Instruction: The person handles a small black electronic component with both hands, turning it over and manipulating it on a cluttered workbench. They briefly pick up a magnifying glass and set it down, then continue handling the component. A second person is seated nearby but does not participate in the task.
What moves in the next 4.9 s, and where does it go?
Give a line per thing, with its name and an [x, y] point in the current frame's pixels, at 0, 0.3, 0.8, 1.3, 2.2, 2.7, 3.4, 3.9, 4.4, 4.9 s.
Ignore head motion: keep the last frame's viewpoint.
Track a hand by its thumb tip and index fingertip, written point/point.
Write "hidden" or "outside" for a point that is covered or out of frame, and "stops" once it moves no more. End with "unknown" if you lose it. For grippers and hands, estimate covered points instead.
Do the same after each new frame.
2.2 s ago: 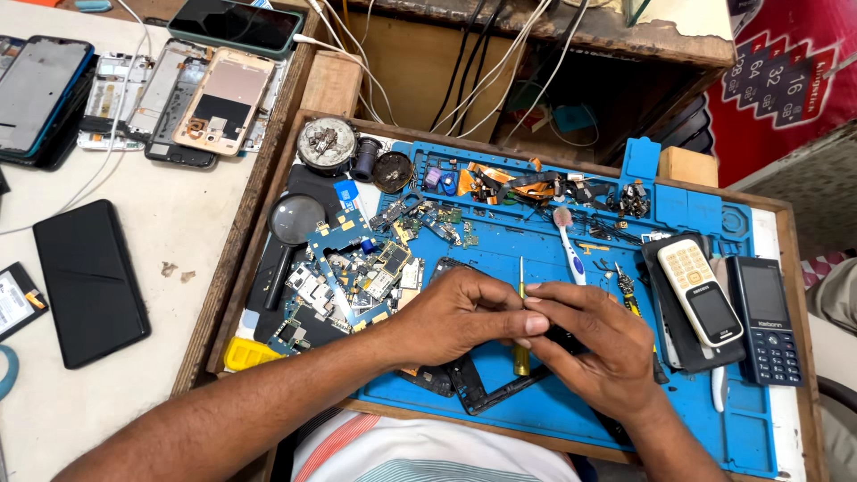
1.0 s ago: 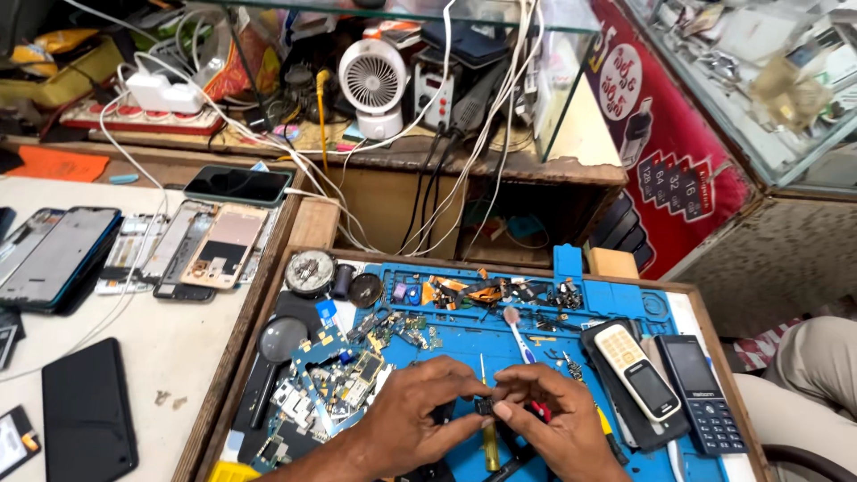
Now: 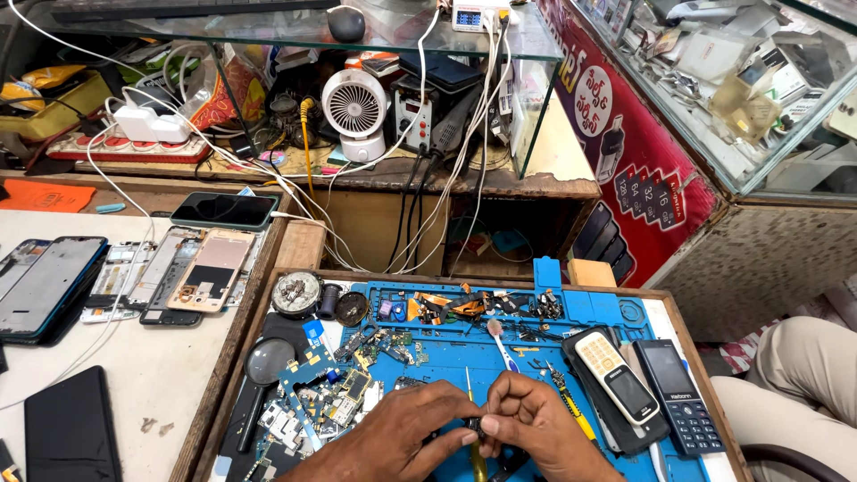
small black electronic component: [473, 424] [474, 428] [475, 429] [467, 416] [484, 420] [480, 416] [478, 426] [485, 405] [491, 403] [493, 399]
left hand: [469, 439]/[480, 415] [468, 442]/[478, 418] [467, 445]/[480, 418] [466, 440]/[465, 412] [466, 420]/[477, 419] [468, 419]/[468, 411] [462, 428]/[465, 393] [469, 418]/[466, 378] [473, 406]/[479, 389] [471, 396]/[479, 386]
right hand: [487, 419]/[493, 415] [486, 424]/[492, 418] [489, 423]/[495, 421] [487, 416]/[491, 414] [476, 437]/[474, 404] [469, 432]/[477, 404] [466, 450]/[474, 414] [485, 425]/[489, 392] [489, 419]/[494, 387] [491, 416]/[496, 382]

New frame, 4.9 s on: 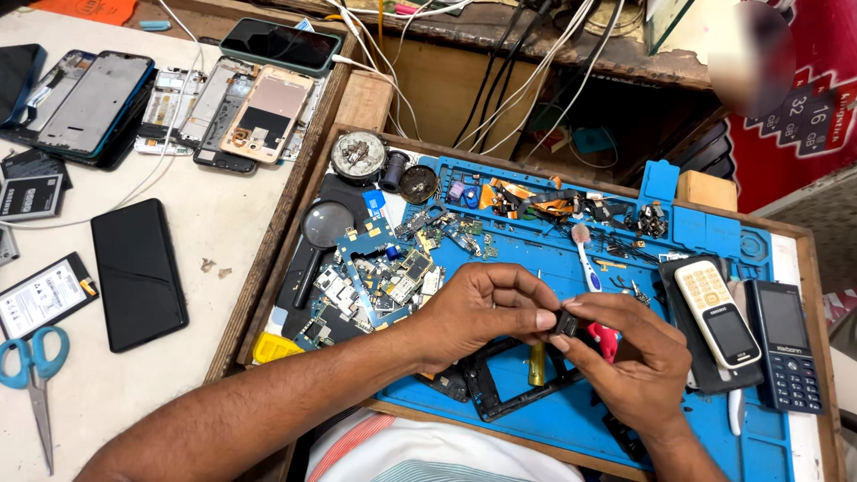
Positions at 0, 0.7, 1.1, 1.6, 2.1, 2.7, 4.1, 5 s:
small black electronic component: [566, 324] [556, 330] [540, 327] [540, 329] [501, 315] [501, 308] [489, 314] [527, 320]
left hand: [543, 317]/[551, 307] [547, 345]/[542, 313] [536, 342]/[518, 305] [528, 343]/[508, 302] [470, 299]/[463, 290] [482, 301]/[474, 288] [453, 306]/[462, 301] [514, 329]/[530, 306]
right hand: [558, 341]/[573, 307] [550, 342]/[564, 321] [538, 346]/[551, 318] [533, 350]/[549, 319] [536, 339]/[549, 317] [540, 337]/[546, 308] [544, 338]/[541, 316] [543, 339]/[548, 316]

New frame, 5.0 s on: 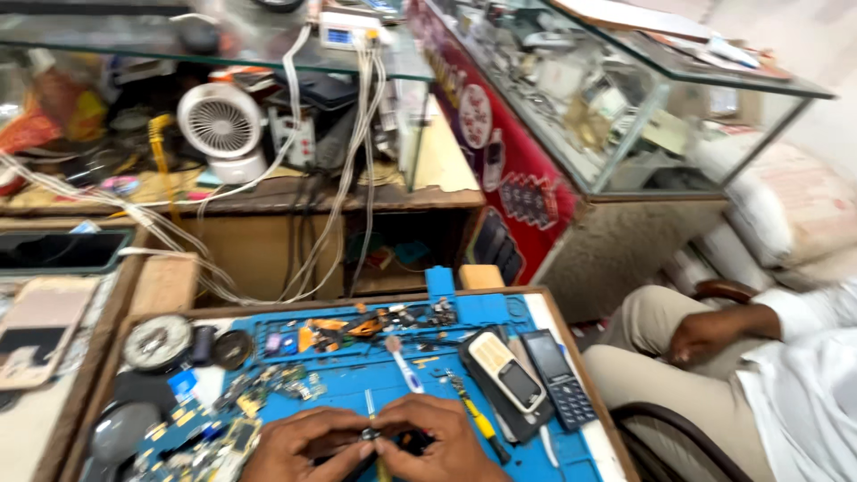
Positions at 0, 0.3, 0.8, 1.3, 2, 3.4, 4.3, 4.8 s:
small black electronic component: [370, 434] [374, 431] [381, 435] [379, 413] [377, 417] [371, 425] [343, 438] [343, 440]
left hand: [364, 447]/[373, 418] [368, 444]/[374, 422] [372, 448]/[370, 440] [364, 436]/[366, 400] [366, 435]/[363, 418] [364, 449]/[364, 397] [315, 446]/[335, 425] [320, 443]/[340, 434]
right hand: [384, 447]/[382, 423] [387, 444]/[385, 425] [388, 444]/[390, 429] [397, 431]/[392, 398] [400, 425]/[396, 401] [388, 437]/[383, 399] [374, 436]/[369, 414] [375, 436]/[374, 425]

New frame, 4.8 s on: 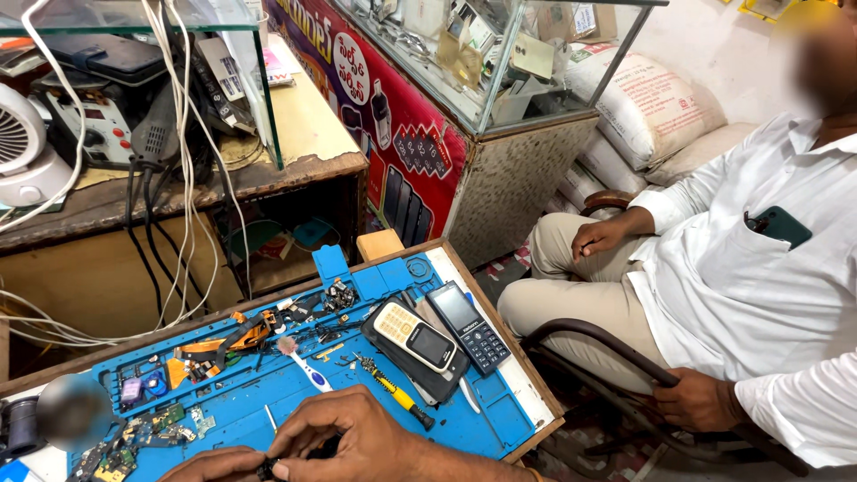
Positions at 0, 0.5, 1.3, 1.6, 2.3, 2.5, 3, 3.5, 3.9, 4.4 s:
small black electronic component: [266, 469] [262, 469] [262, 472] [257, 465] [260, 464] [263, 463] [284, 439] [292, 439] stops
left hand: [249, 472]/[271, 453] [246, 468]/[268, 446] outside/[255, 456] [243, 468]/[252, 435] [228, 468]/[241, 435] [246, 475]/[251, 441] [256, 460]/[266, 447] [265, 451]/[284, 429] [270, 456]/[286, 436] [273, 470]/[280, 432]
right hand: [285, 470]/[284, 456] [283, 472]/[282, 458] [284, 471]/[282, 457] [278, 463]/[276, 453] [281, 479]/[278, 455] [284, 479]/[284, 454] [291, 470]/[280, 420] [300, 458]/[293, 422] [308, 460]/[300, 425] [306, 455]/[301, 418]

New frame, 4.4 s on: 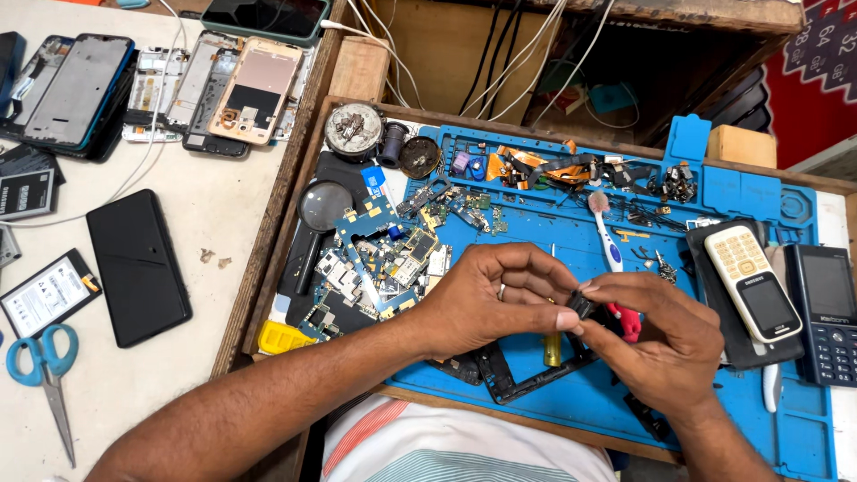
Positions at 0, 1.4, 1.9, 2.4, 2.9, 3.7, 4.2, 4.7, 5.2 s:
small black electronic component: [581, 304] [571, 297] [571, 308] [724, 235] [618, 247] [565, 269] [559, 270] [565, 270] [560, 282]
left hand: [563, 319]/[571, 289] [550, 305]/[568, 285] [548, 308]/[562, 298] [536, 254]/[539, 245] [538, 275]/[543, 245] [541, 269]/[557, 255] [540, 265]/[559, 254] [544, 277]/[559, 258] [550, 306]/[555, 270]
right hand: [577, 324]/[595, 289] [575, 322]/[590, 285] [567, 321]/[583, 297] [723, 241]/[743, 219] [623, 264]/[632, 240] [589, 266]/[573, 263] [587, 272]/[578, 259] [578, 283]/[576, 262] [576, 293]/[575, 267]

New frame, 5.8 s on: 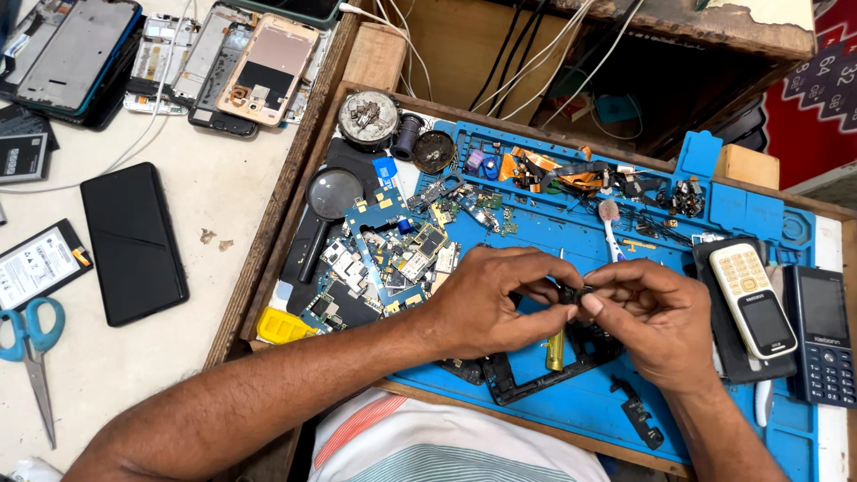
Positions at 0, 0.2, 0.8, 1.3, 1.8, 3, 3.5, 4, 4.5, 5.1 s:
left hand: [566, 315]/[576, 282] [563, 312]/[576, 283] [564, 282]/[583, 268] [567, 291]/[572, 284] [562, 282]/[563, 280] [565, 300]/[576, 270] [565, 307]/[583, 275] [561, 320]/[573, 290] [559, 318]/[564, 284] [556, 319]/[560, 295]
right hand: [593, 303]/[593, 279] [597, 302]/[595, 280] [600, 296]/[598, 274] [598, 294]/[598, 273] [572, 300]/[583, 266] [586, 301]/[602, 273] [594, 304]/[610, 277] [584, 315]/[595, 283] [576, 330]/[585, 300] [577, 327]/[589, 295]

